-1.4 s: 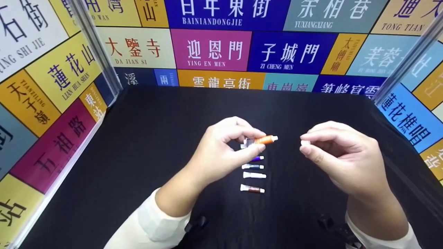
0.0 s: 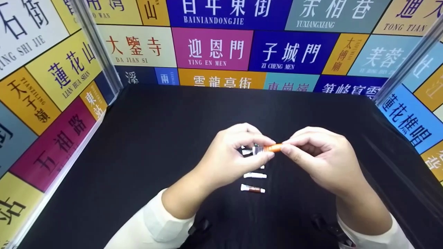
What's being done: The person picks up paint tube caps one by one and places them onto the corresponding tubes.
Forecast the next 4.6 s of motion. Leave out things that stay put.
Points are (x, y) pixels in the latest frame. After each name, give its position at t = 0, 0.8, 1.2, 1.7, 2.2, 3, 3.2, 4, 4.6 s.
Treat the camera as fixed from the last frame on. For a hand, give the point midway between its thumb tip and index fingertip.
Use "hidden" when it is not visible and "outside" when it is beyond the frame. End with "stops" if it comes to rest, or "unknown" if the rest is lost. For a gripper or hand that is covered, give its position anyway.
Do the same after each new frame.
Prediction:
orange paint tube: (269, 149) (268, 143) (268, 144) (269, 146) (268, 145) (268, 145) (268, 145) (260, 130) (254, 130)
small white tube cap: (285, 147) (283, 140) (283, 141) (284, 143) (283, 142) (283, 142) (283, 142) (271, 126) (262, 128)
left hand: (278, 147) (275, 141) (275, 142) (276, 144) (276, 142) (275, 144) (275, 143) (267, 127) (260, 128)
right hand: (287, 147) (288, 143) (286, 143) (285, 142) (288, 142) (284, 142) (284, 142) (290, 134) (289, 126)

